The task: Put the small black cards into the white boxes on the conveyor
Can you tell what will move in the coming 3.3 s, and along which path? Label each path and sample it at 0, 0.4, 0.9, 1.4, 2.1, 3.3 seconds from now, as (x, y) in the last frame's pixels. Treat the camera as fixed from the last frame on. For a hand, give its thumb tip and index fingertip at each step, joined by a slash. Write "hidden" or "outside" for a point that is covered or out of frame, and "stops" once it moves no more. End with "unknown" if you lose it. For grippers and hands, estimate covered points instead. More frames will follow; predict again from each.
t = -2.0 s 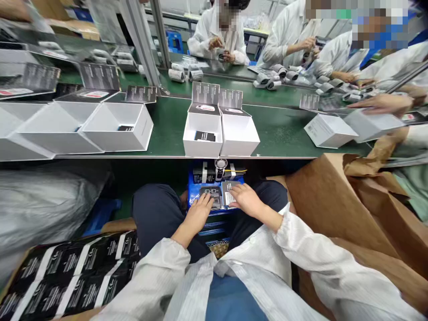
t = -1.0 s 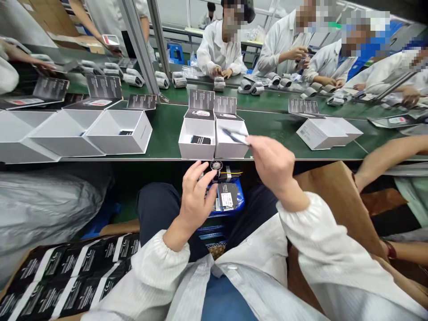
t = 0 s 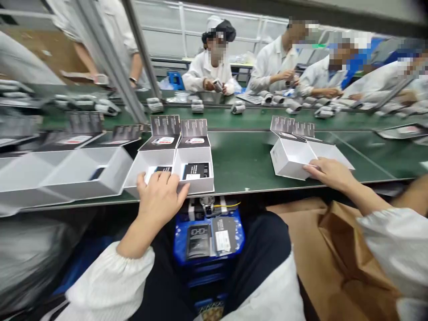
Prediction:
white box with open lid: (152, 168) (119, 172) stops
white box with open lid: (194, 165) (163, 172) stops
white box with open lid: (292, 156) (201, 172) (206, 168) stops
white box with open lid: (331, 156) (240, 170) (242, 167) stops
small black cards: hidden hidden (223, 230) (214, 241) (204, 176) (204, 176)
small black cards: hidden hidden hidden hidden (226, 233) (236, 173)
left hand: (185, 183)/(175, 185) (145, 198)/(140, 191) (192, 264)/(204, 249) (192, 265)/(203, 256) (190, 259)/(203, 246) (215, 237)/(212, 226)
right hand: (300, 165)/(308, 172) (198, 192)/(215, 185) (228, 250)/(224, 246) (214, 261)/(203, 248) (227, 250)/(224, 246) (257, 205)/(253, 201)

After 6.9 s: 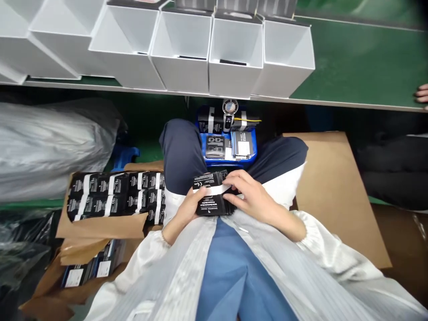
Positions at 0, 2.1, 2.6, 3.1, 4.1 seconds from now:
bundle of black printed cards: (213, 193) (209, 146) (212, 139) (216, 141) (217, 141)
left hand: (207, 188)/(212, 177) (215, 136)/(208, 139) (211, 133)/(206, 130) (208, 139)/(203, 132) (221, 175)/(224, 156)

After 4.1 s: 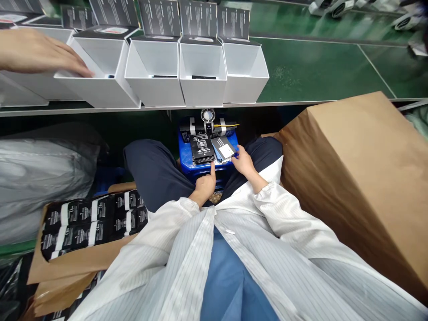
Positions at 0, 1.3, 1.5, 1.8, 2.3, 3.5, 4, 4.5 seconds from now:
black card with white label: hidden hidden (226, 169) (238, 157) (228, 145) hidden hidden hidden
left hand: (210, 181)/(211, 161) (217, 173)/(222, 161) (218, 177)/(219, 160) (219, 184)/(219, 166) (193, 148)/(187, 144) (194, 143)/(192, 143) (197, 151)/(190, 140) (225, 145)/(219, 140)

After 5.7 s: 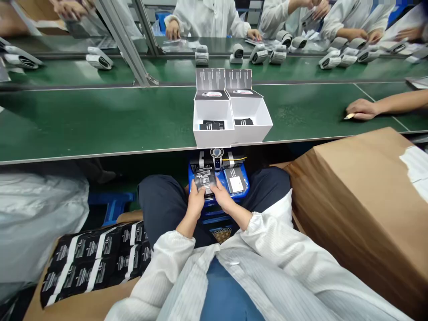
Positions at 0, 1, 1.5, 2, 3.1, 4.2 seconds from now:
white box with open lid: (213, 119) (58, 133) (0, 139) outside hidden hidden
white box with open lid: (251, 117) (131, 132) (82, 123) (33, 113) stops
bundle of black printed cards: (205, 180) (199, 188) (199, 188) (199, 188) (204, 182) (205, 181)
left hand: (203, 185)/(196, 176) (116, 151)/(106, 150) unknown

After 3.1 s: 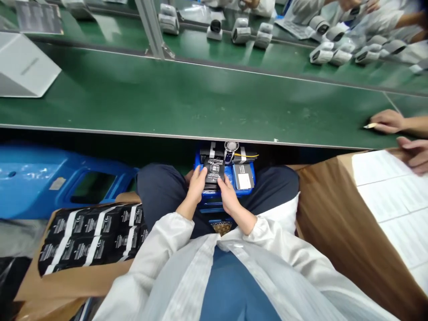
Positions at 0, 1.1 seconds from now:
left hand: (205, 166)/(202, 164) (203, 147)/(198, 142)
right hand: (218, 178)/(220, 169) (250, 166)/(250, 159)

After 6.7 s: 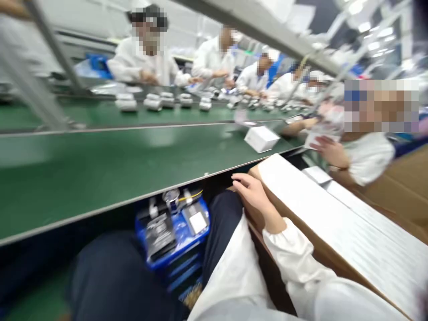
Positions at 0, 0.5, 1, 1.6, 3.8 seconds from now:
white box with open lid: (261, 138) (261, 138) (232, 143) (133, 167) (144, 162)
white box with open lid: hidden (277, 129) (258, 138) (177, 154) (187, 155)
small black cards: hidden hidden hidden (168, 232) (146, 166)
right hand: (238, 176)/(235, 172) (304, 127)/(304, 115) (239, 152)/(244, 153) (138, 184)/(148, 175) unknown

